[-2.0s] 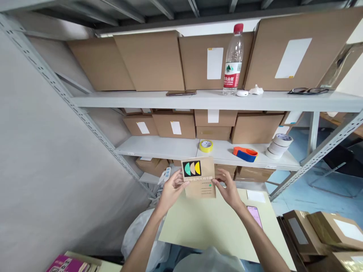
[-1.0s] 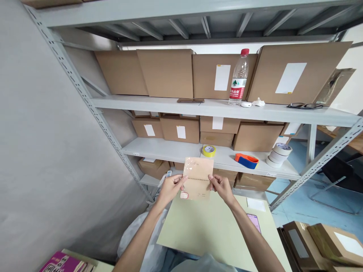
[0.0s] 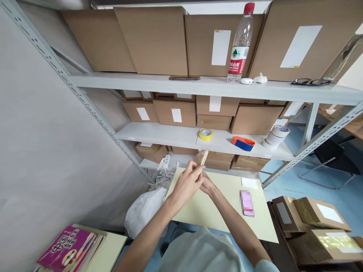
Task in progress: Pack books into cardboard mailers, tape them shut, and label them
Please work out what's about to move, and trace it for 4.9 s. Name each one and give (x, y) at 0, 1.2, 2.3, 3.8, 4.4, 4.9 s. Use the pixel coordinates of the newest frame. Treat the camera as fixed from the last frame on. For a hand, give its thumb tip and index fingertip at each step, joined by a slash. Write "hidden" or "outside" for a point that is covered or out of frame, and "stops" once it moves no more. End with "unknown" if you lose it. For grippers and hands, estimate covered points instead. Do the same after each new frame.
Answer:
tan book with colorful cover design: (202, 161) (181, 167) (189, 187) (183, 183) stops
white translucent wrapping sheet: hidden hidden hidden (142, 193) (146, 183) (143, 183)

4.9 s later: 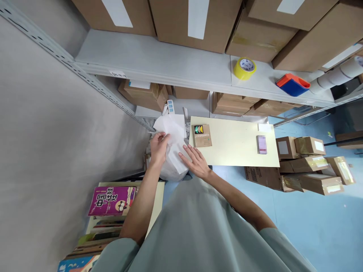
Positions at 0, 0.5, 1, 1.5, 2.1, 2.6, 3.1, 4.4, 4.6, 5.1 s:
white translucent wrapping sheet: (173, 140) (194, 147) (220, 144) (263, 141) (282, 142) (251, 141) (233, 139) (236, 137) (234, 138) (232, 139)
left hand: (170, 134)/(165, 135) (190, 145)/(170, 125) (209, 144)/(195, 124) (242, 142)/(237, 136) (258, 139)/(250, 142) (215, 135)/(213, 138) (207, 136)/(203, 137) (210, 137)/(200, 132) (201, 141)/(191, 138) (198, 135)/(195, 139)
right hand: (186, 161)/(176, 154) (204, 139)/(196, 138) (232, 137)/(220, 139) (262, 137)/(253, 136) (274, 140)/(266, 143) (262, 139)/(258, 145) (247, 138)/(246, 140) (224, 145)/(226, 136) (211, 149)/(212, 138) (207, 150)/(209, 140)

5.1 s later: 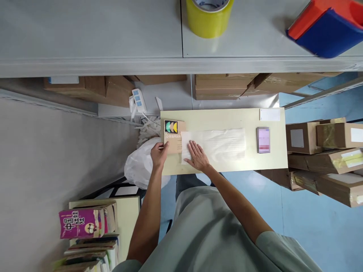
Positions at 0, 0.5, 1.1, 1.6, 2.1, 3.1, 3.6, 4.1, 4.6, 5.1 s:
tan book with colorful cover design: (174, 136) (198, 139) (226, 145) (224, 145) (224, 145) (221, 144) (222, 144) (221, 144) (223, 144) (217, 149)
white translucent wrapping sheet: (213, 146) (229, 147) (229, 147) (229, 147) (229, 151) (221, 148) (223, 149) (220, 149) (218, 152) (214, 164)
right hand: (185, 159)/(188, 144) (218, 144)/(206, 147) (238, 151)/(235, 152) (238, 151)/(235, 152) (243, 149)/(244, 149) (231, 145)/(229, 142) (232, 139)/(229, 133) (230, 135)/(227, 132) (240, 139)/(230, 135) (222, 141)/(215, 135)

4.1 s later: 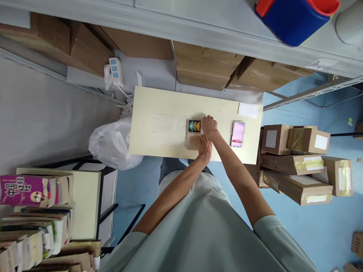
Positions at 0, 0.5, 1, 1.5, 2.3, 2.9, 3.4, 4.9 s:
tan book with colorful cover design: (196, 134) (196, 133) (186, 135) (176, 132) (180, 131) (158, 123) (141, 107) (145, 107)
white translucent wrapping sheet: (181, 131) (178, 132) (172, 137) (168, 134) (174, 128) (150, 120) (134, 103) (144, 107)
left hand: (210, 145)/(209, 140) (204, 149)/(206, 145) (181, 151)/(182, 145) (165, 142)/(167, 145) (165, 126)/(165, 127) (145, 126)/(148, 122) (129, 104)/(128, 105) (154, 138)/(158, 129)
right hand: (205, 125)/(203, 122) (213, 129)/(204, 125) (192, 128)/(186, 121) (177, 126)/(177, 113) (183, 142)/(191, 131) (164, 131)/(168, 120) (143, 112)/(148, 102) (164, 112)/(165, 106)

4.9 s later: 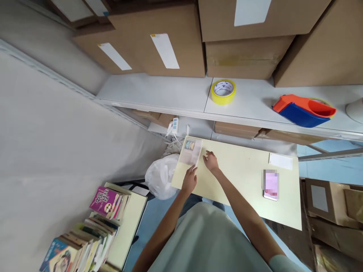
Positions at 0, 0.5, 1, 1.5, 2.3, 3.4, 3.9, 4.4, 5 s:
cardboard mailer box with white label: hidden hidden outside outside outside outside (215, 195) (219, 178) (218, 176)
left hand: (194, 176)/(198, 168) (185, 206)/(186, 199) (125, 267)/(132, 255) outside outside outside (188, 188)/(191, 175) (201, 174)/(206, 164) (204, 167)/(205, 161)
right hand: (204, 156)/(205, 151) (203, 186)/(200, 184) (149, 253)/(154, 242) outside outside (146, 258)/(152, 231) (246, 199)/(246, 193) unknown

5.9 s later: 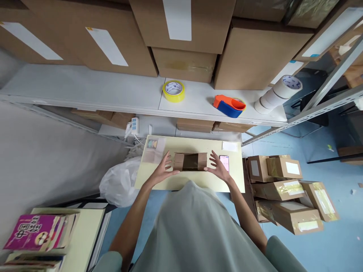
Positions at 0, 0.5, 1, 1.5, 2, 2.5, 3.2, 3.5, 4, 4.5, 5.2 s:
cardboard mailer box with white label: (190, 162) (190, 162) (193, 161) (184, 160) (186, 159) (180, 161) (192, 162) stops
orange and blue tape dispenser: (229, 106) (229, 106) (229, 106) (229, 106) (229, 106) (229, 106) (229, 106) (229, 106) (227, 105) (210, 134) (188, 170)
left hand: (177, 170)/(172, 152) (181, 162)/(180, 159) (183, 163)/(183, 159) (172, 159)/(172, 155) (173, 158)/(174, 154) (167, 162)/(168, 158) (181, 164)/(180, 160) (180, 161)/(180, 157) (195, 120)/(198, 116) (179, 150)/(182, 151) (168, 172)/(171, 169)
right hand: (205, 167)/(210, 150) (204, 163)/(203, 159) (206, 161)/(205, 158) (197, 161)/(195, 157) (198, 161)/(196, 156) (192, 166)/(188, 160) (202, 166)/(204, 161) (204, 163)/(205, 157) (223, 110)/(230, 105) (206, 142)/(212, 135) (190, 179)/(192, 168)

